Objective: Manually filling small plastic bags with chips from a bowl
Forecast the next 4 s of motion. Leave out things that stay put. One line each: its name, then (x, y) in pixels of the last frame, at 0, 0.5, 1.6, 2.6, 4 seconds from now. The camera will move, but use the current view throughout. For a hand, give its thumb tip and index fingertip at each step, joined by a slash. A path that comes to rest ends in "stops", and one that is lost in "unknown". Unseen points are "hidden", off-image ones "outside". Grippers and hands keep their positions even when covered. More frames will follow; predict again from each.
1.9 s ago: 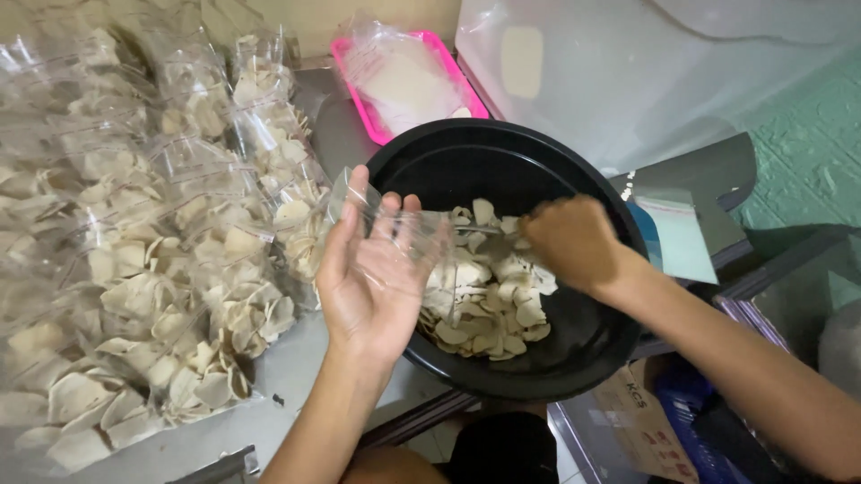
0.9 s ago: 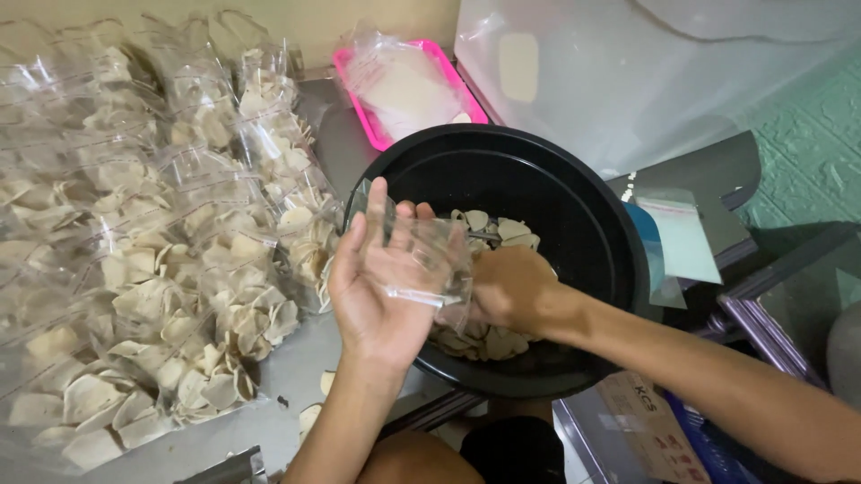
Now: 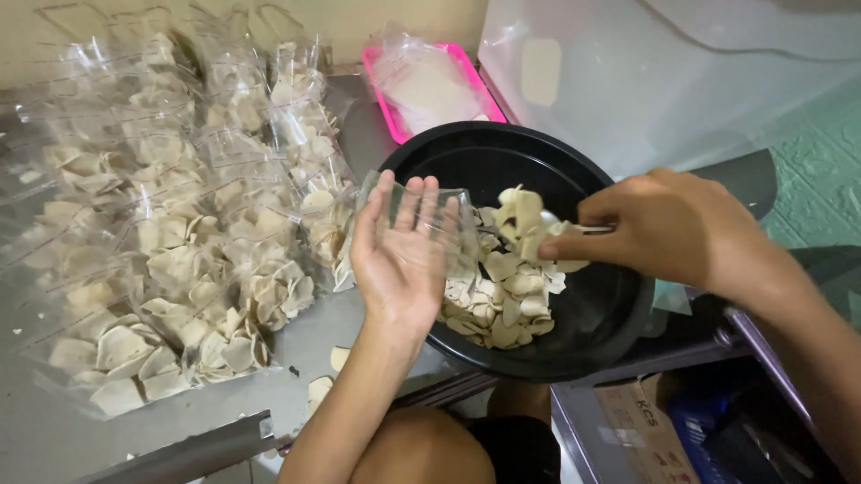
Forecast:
small clear plastic bag: (417, 229) (443, 227) (447, 216) (436, 213) (450, 222)
metal spoon: (545, 231) hidden hidden (526, 243) (501, 222)
left hand: (381, 198)/(384, 178) (436, 203)/(435, 203) (393, 207)/(415, 186) (395, 212)/(421, 195) (425, 218)/(452, 200)
right hand: (538, 255)/(628, 264) (477, 250)/(535, 236) (417, 278)/(449, 268) (526, 254)/(565, 277) (516, 222)/(550, 243)

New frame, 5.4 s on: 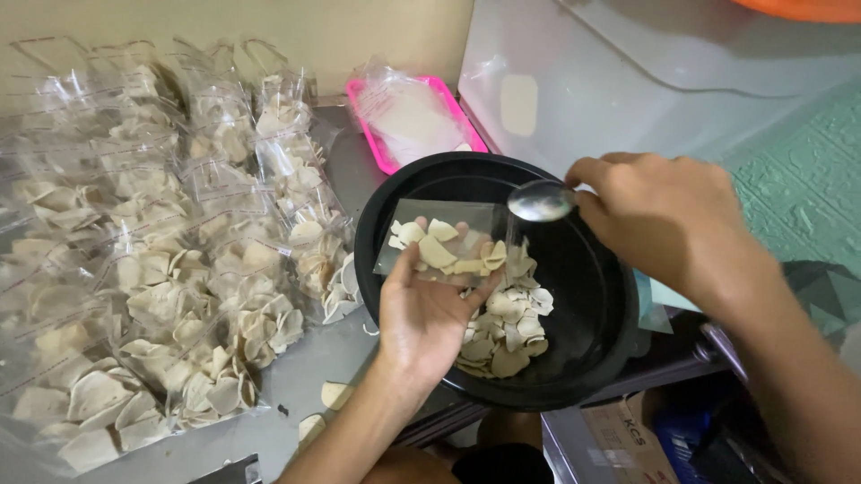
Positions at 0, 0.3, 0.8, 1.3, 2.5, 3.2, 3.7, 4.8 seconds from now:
small clear plastic bag: (444, 245) (445, 243) (441, 240) (457, 236) (440, 255) (439, 254) (430, 249) (423, 247)
metal spoon: (543, 202) (525, 253) (548, 198) (523, 175) hidden hidden hidden (533, 216)
left hand: (420, 243)/(441, 228) (419, 243)/(433, 226) (414, 241)/(423, 217) (407, 233)/(424, 210) (382, 240)/(386, 210) (379, 241)/(382, 209) (374, 242)/(372, 214) (371, 246)/(418, 214)
right hand: (575, 186)/(572, 202) (564, 236)/(555, 241) (578, 196)/(579, 202) (502, 206)/(523, 233) (456, 347)/(500, 330) (460, 342)/(487, 321) (539, 290)/(594, 293) (572, 203)/(602, 238)

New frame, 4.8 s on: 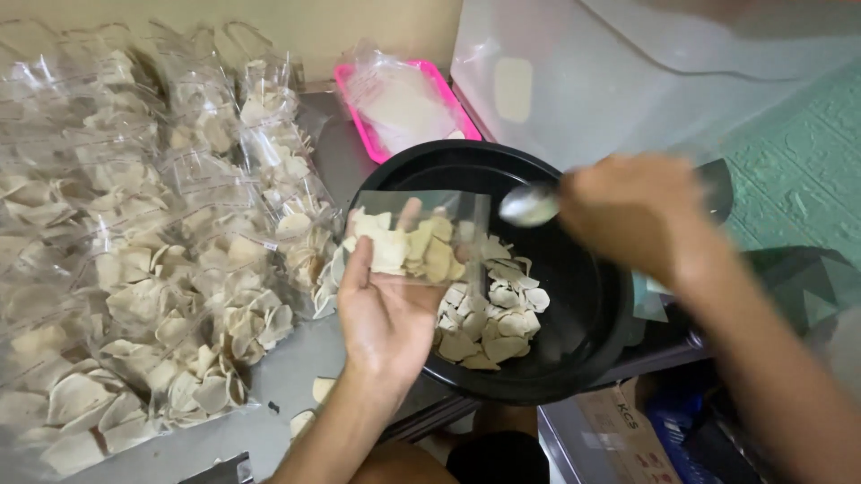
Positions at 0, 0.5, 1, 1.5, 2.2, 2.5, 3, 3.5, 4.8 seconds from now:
small clear plastic bag: (417, 239) (420, 242) (415, 241) (408, 237) (444, 248) (458, 250) (455, 246) (479, 210) (659, 244)
metal spoon: (531, 206) (528, 213) (524, 221) (519, 229) (537, 212) (531, 245) (522, 308) stops
left hand: (363, 239)/(412, 205) (365, 237)/(414, 202) (360, 238)/(410, 200) (365, 239)/(400, 204) (408, 240)/(444, 220) (414, 238)/(457, 219) (413, 241)/(451, 214) (434, 240)/(454, 221) (477, 259)/(487, 226)
right hand: (571, 192)/(603, 229) (435, 311)/(435, 271) (434, 314)/(446, 274) (531, 239)/(585, 268) (563, 201)/(585, 231) (543, 271)/(554, 294) (509, 238)/(508, 270) (561, 208)/(526, 207) (693, 230)/(695, 229)

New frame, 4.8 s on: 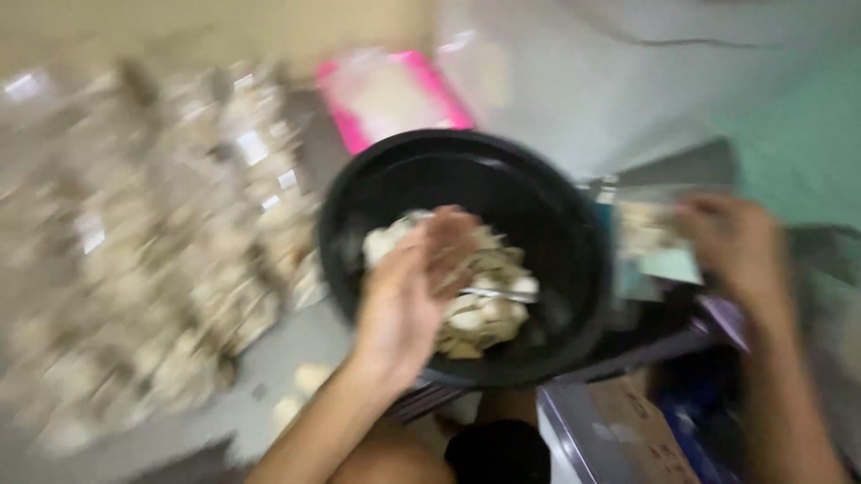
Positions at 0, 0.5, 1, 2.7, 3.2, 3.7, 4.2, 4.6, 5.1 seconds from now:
small clear plastic bag: (648, 229) (555, 312) (282, 357) (273, 309) stops
small clear plastic bag: hidden hidden hidden hidden (570, 236) (583, 229) (678, 175) (526, 192) (487, 185)
left hand: (434, 244)/(452, 212) (516, 403)/(499, 270) (252, 369)/(256, 350) (612, 250)/(631, 250) (573, 275)/(569, 260) (590, 258)/(590, 264) (676, 152)/(674, 158) (524, 218)/(557, 209) (445, 226)/(415, 168)
right hand: (680, 212)/(684, 211) (611, 312)/(594, 291) (373, 406)/(339, 411) unknown

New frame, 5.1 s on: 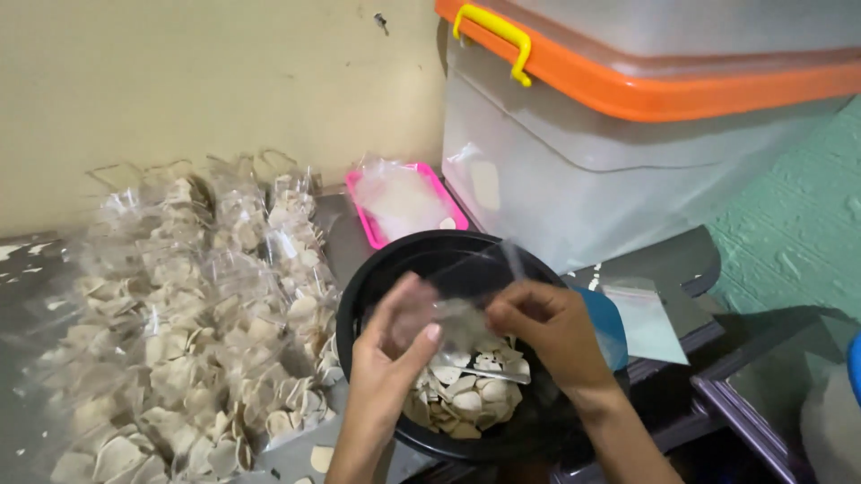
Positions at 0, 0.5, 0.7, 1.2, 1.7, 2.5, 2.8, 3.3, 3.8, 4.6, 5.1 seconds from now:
small clear plastic bag: (468, 293) (436, 305) (441, 308) (445, 306) (469, 318) (493, 359) (512, 394) (542, 415) (494, 379) (492, 372) (478, 366)
left hand: (436, 327)/(414, 279) (429, 328)/(417, 359) (436, 330)/(438, 349) (446, 336)/(442, 348) (438, 337)/(449, 329) (471, 365)/(476, 362) (484, 397)/(485, 389) (498, 447)/(505, 417) (476, 395)/(478, 407) (458, 379)/(470, 385) (467, 374)/(455, 338)
right hand: (486, 309)/(492, 322) (494, 325)/(487, 316) (480, 308)/(467, 293) (505, 309)/(497, 298) (529, 284)/(512, 277) (542, 328)/(520, 320) (616, 347)/(545, 382) (636, 390)/(551, 373) (598, 384)/(528, 375) (519, 376)/(513, 350) (493, 367)/(483, 362)

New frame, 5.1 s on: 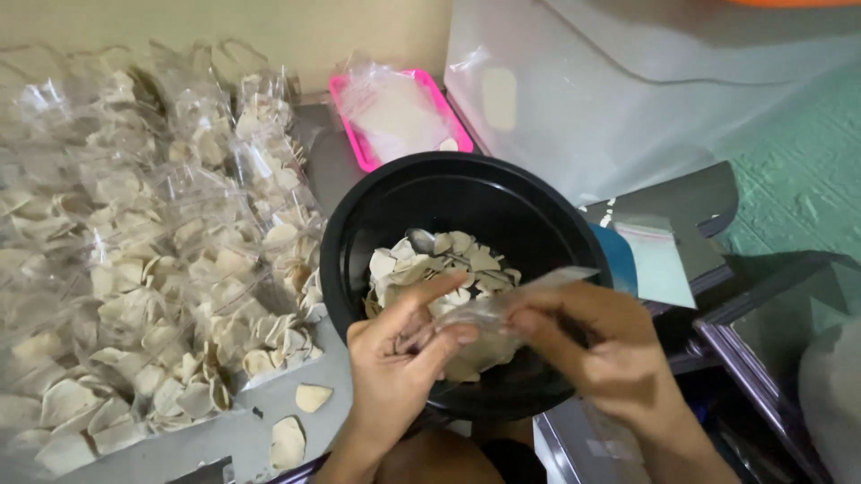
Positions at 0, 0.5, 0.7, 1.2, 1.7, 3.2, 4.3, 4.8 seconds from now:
metal spoon: (422, 242) (422, 242) (422, 242) (422, 242) (422, 242) (406, 258) (462, 288) hidden
small clear plastic bag: (491, 320) (453, 289) (424, 277) (385, 307) (344, 299) (320, 296) (331, 300) (381, 300)
scoop of chips: hidden hidden hidden hidden hidden hidden (465, 283) (422, 310)
left hand: (474, 327)/(463, 286) (418, 380)/(405, 241) (429, 343)/(426, 249) (346, 315)/(338, 213) (357, 307)/(285, 228) (285, 279)/(247, 238) (317, 293)/(272, 246) (375, 286)/(345, 242)
right hand: (512, 325)/(496, 315) (514, 271)/(481, 256) (531, 321)/(462, 303) (476, 292)/(399, 288) (453, 269)/(405, 305) (417, 336)/(453, 325) (463, 299)/(540, 314) (416, 303)/(484, 304)

